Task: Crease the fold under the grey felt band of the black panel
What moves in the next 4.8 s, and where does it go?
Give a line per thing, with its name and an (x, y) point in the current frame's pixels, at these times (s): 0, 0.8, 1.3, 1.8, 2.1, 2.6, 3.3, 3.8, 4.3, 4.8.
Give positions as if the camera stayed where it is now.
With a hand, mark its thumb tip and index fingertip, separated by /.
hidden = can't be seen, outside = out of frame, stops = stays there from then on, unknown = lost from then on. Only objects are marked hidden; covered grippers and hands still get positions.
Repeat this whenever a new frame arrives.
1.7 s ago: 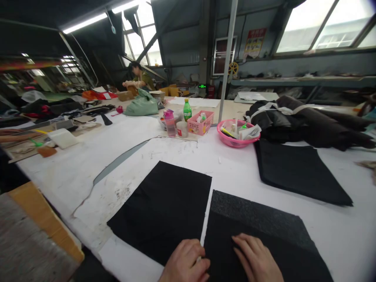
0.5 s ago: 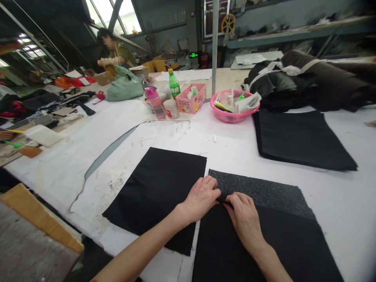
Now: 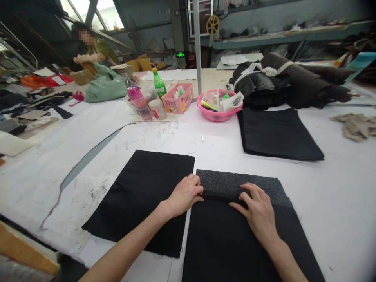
black fabric panel with grey felt band: (247, 229) (247, 228) (245, 221) (246, 216) (246, 215) (246, 216) (246, 216) (247, 218) (248, 221) (247, 224)
left hand: (204, 199)/(199, 197) (203, 200)/(199, 194) (203, 192)/(202, 191) (200, 193)/(201, 195) (200, 192)/(201, 194) (200, 192)/(201, 193) (199, 192)/(200, 194) (200, 194)/(201, 194) (200, 194)/(203, 191) (200, 199)/(206, 192)
right hand: (232, 201)/(241, 200) (218, 200)/(215, 191) (215, 195)/(211, 193) (217, 195)/(209, 193) (217, 194)/(209, 192) (218, 194)/(209, 192) (216, 195)/(207, 190) (215, 195)/(207, 190) (215, 196)/(206, 191) (222, 197)/(215, 193)

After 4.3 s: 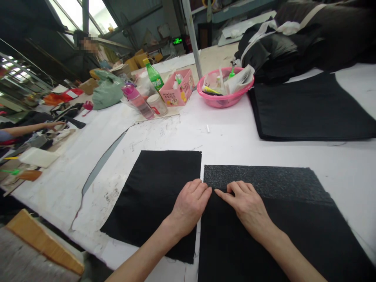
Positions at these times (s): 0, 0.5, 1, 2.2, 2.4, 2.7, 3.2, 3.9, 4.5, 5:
black fabric panel with grey felt band: (271, 226) (271, 229) (273, 227) (276, 231) (275, 232) (275, 232) (275, 231) (278, 235) stops
left hand: (208, 195)/(212, 190) (210, 200)/(217, 191) (211, 201)/(221, 192) (224, 203)/(235, 194) (226, 204)/(239, 195) (229, 203)/(242, 195) (237, 204)/(250, 197) (244, 205)/(257, 198) (249, 206)/(264, 199) (257, 208)/(272, 200)
right hand: (227, 195)/(216, 190) (236, 196)/(227, 192) (243, 197)/(230, 192) (255, 199)/(242, 194) (259, 201)/(247, 195) (269, 201)/(254, 197) (267, 202)/(254, 197) (282, 203)/(267, 199) (295, 206)/(278, 200) (298, 206)/(282, 201)

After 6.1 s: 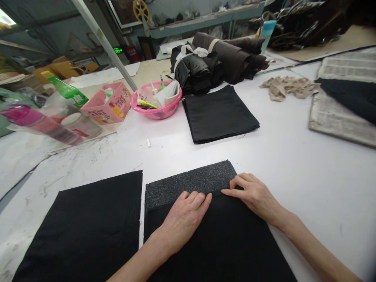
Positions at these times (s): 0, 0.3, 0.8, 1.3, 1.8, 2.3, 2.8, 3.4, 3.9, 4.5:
black fabric panel with grey felt band: (206, 233) (206, 232) (205, 231) (204, 229) (204, 229) (201, 228) stops
left hand: (200, 207)/(213, 196) (201, 205)/(215, 194) (209, 204)/(221, 193) (213, 203)/(223, 192) (218, 203)/(227, 191) (226, 200)/(234, 189) (227, 201)/(235, 189) (228, 201)/(237, 188) (232, 202)/(239, 189) (233, 203)/(240, 189)
right hand: (234, 191)/(223, 192) (235, 192)/(223, 191) (239, 193)/(228, 190) (246, 189)/(233, 189) (246, 192)/(234, 189) (251, 190)/(240, 188) (253, 189)/(245, 183) (252, 188)/(244, 188) (254, 191)/(243, 188) (262, 191)/(245, 184)

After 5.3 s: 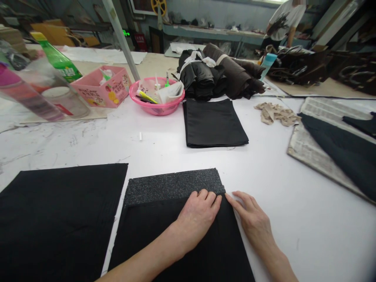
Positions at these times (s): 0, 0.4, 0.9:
left hand: (214, 208)/(221, 196) (213, 209)/(220, 197) (170, 217)/(179, 202)
right hand: (242, 206)/(228, 196) (231, 201)/(226, 195) (226, 198)/(226, 199)

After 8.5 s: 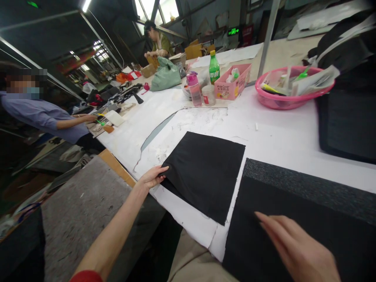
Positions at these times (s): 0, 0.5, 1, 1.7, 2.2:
right hand: (260, 232)/(246, 216) (210, 226)/(198, 210) (208, 225)/(203, 212) (209, 225)/(204, 211) (209, 225)/(203, 220)

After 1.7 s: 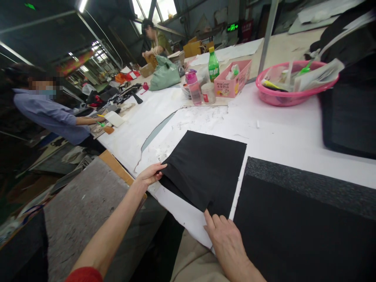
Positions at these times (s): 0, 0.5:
right hand: (211, 226)/(205, 211) (210, 226)/(204, 220)

